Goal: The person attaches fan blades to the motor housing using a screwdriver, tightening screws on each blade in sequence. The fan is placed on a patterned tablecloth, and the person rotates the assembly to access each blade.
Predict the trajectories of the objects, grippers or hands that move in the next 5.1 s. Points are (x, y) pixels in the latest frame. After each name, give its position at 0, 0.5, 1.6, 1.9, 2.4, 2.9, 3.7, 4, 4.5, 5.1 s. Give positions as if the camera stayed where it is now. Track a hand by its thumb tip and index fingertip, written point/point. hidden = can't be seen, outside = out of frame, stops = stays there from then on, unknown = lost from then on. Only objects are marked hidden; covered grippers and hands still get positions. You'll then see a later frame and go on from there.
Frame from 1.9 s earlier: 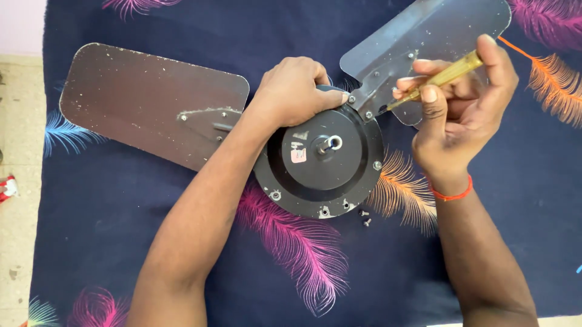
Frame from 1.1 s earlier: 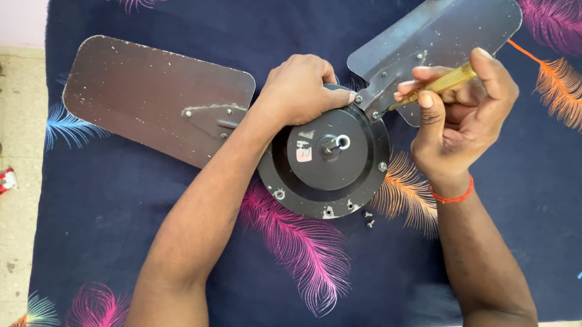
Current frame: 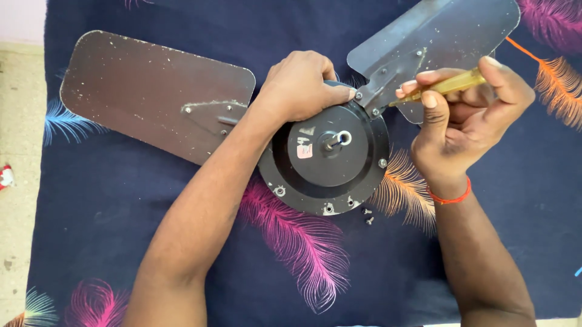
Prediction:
yellow-handled screwdriver: (438, 88) (431, 92) (442, 89) (436, 90) (415, 86) (413, 86) (452, 89) (509, 102) (485, 110) (420, 147)
black fan motor with attached blades: (325, 152) (325, 153) (325, 152) (325, 152) (325, 153) (324, 152) (321, 150) (325, 144) (328, 139) (324, 134)
brown metal fan blade: hidden hidden hidden hidden hidden hidden hidden (490, 80) (461, 68) (456, 110)
left hand: (350, 96)/(326, 90) (350, 96)/(325, 90) (350, 97)/(327, 91) (351, 97)/(326, 92) (350, 97)/(325, 90) (348, 97)/(324, 90) (349, 95)/(326, 89) (353, 89)/(334, 84) (345, 96)/(319, 84) (313, 94)/(277, 92)
right hand: (424, 89)/(475, 73) (416, 95)/(466, 76) (428, 87)/(489, 73) (417, 87)/(475, 75) (407, 91)/(433, 56) (401, 89)/(433, 62) (439, 91)/(511, 58) (486, 107)/(539, 76) (448, 120)/(487, 109) (385, 162)/(435, 131)

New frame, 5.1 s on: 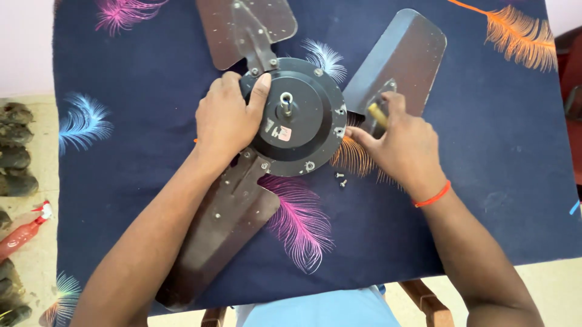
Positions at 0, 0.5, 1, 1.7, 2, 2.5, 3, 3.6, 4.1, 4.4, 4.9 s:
yellow-handled screwdriver: (378, 115) (360, 147) (351, 165) (387, 128) (371, 140) (462, 108) (481, 129) (479, 140) (478, 140) (478, 139) (475, 135)
brown metal fan blade: (398, 73) (394, 74) (394, 74) (404, 53) (405, 60) (406, 69) (431, 85) (429, 97) (427, 96) stops
left hand: (266, 79)/(240, 84) (259, 81)/(230, 81) (264, 47)/(245, 40) (345, 68)/(322, 70) (359, 62)/(341, 73) (351, 43)/(354, 53) (348, 72)/(319, 74) (332, 99)/(312, 70) stops
right hand: (349, 134)/(390, 98) (346, 167)/(366, 153) (342, 188)/(349, 160) (381, 129)/(390, 111) (365, 121)/(377, 111) (426, 101)/(466, 84) (445, 112)/(482, 92) (440, 125)/(476, 110) (440, 125)/(472, 112) (439, 127)/(471, 115) (436, 126)/(463, 111)

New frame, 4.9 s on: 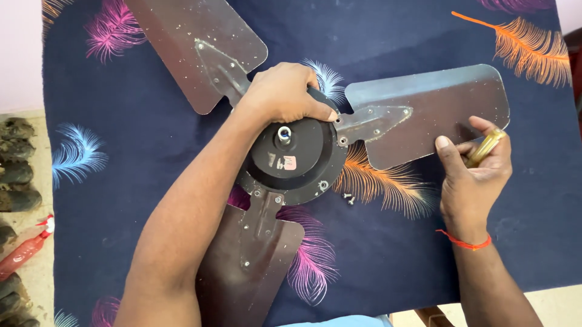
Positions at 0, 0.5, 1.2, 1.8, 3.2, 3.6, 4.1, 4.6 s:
yellow-handled screwdriver: (482, 150) (399, 192) (350, 202) (351, 118) (347, 122) (347, 120) (391, 91) (369, 104)
small metal screw: (347, 195) (347, 195) (341, 152) (335, 116) (333, 117) (334, 118) stops
left hand: (329, 121)/(310, 90) (332, 121)/(310, 90) (332, 122)/(310, 90) (330, 122)/(308, 87) (326, 120)/(309, 90) (324, 119)/(308, 97) (327, 120)/(309, 96) (326, 120)/(305, 103)
right hand: (440, 141)/(468, 125) (388, 191)/(384, 179) (349, 210)/(347, 192) (352, 119)/(339, 112) (351, 123)/(334, 111) (329, 126)/(344, 116) (378, 95)/(387, 72) (363, 110)/(388, 79)

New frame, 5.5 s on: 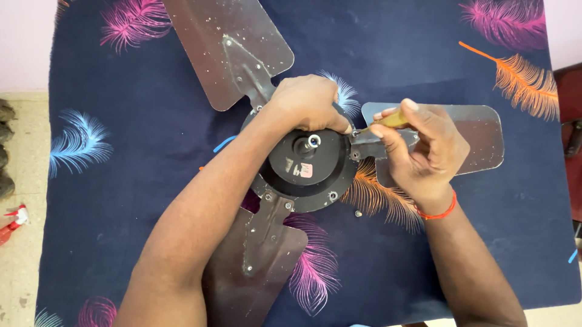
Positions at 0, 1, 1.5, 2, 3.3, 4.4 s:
yellow-handled screwdriver: (389, 122) (387, 127) (388, 121) (390, 123) (377, 125) (383, 136)
brown metal fan blade: (436, 143) (441, 145) (441, 147) (439, 147) (426, 177) (430, 177)
small metal screw: (354, 134) (356, 135) (356, 136) (355, 135) (351, 144) (352, 148)
left hand: (345, 133)/(327, 108) (347, 136)/(331, 104) (348, 136)/(331, 104) (347, 135)/(330, 103) (340, 143)/(320, 122) (343, 145)/(334, 107)
right hand: (375, 125)/(405, 99) (382, 131)/(411, 112) (378, 128)/(409, 103) (373, 129)/(414, 102) (370, 128)/(397, 99) (368, 134)/(398, 109)

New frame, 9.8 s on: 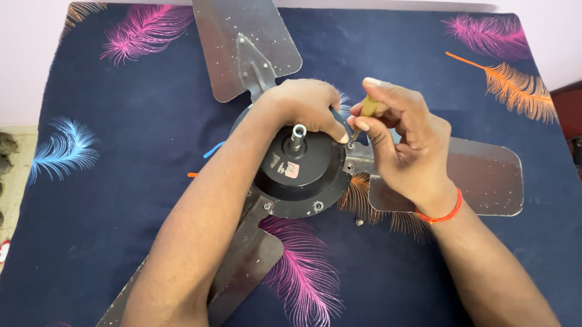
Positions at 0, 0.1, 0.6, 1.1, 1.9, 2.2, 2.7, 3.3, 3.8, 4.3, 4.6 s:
yellow-handled screwdriver: (366, 113) (373, 110) (380, 104) (380, 106) (375, 108) (375, 106) (378, 106) (376, 106) (387, 109) (382, 107) (384, 102)
left hand: (342, 144)/(330, 112) (340, 143)/(328, 115) (340, 140)/(325, 118) (342, 140)/(323, 120) (341, 141)/(325, 119) (340, 141)/(323, 120) (340, 141)/(322, 120) (341, 141)/(320, 122) (340, 141)/(322, 120) (340, 141)/(322, 120) (340, 139)/(323, 115)
right hand: (362, 119)/(376, 87) (362, 115)/(383, 83) (372, 108)/(393, 71) (369, 110)/(394, 77) (366, 116)/(385, 79) (370, 109)/(390, 75) (365, 110)/(394, 77) (365, 108)/(391, 76) (369, 109)/(408, 82) (368, 109)/(397, 80) (370, 105)/(398, 76)

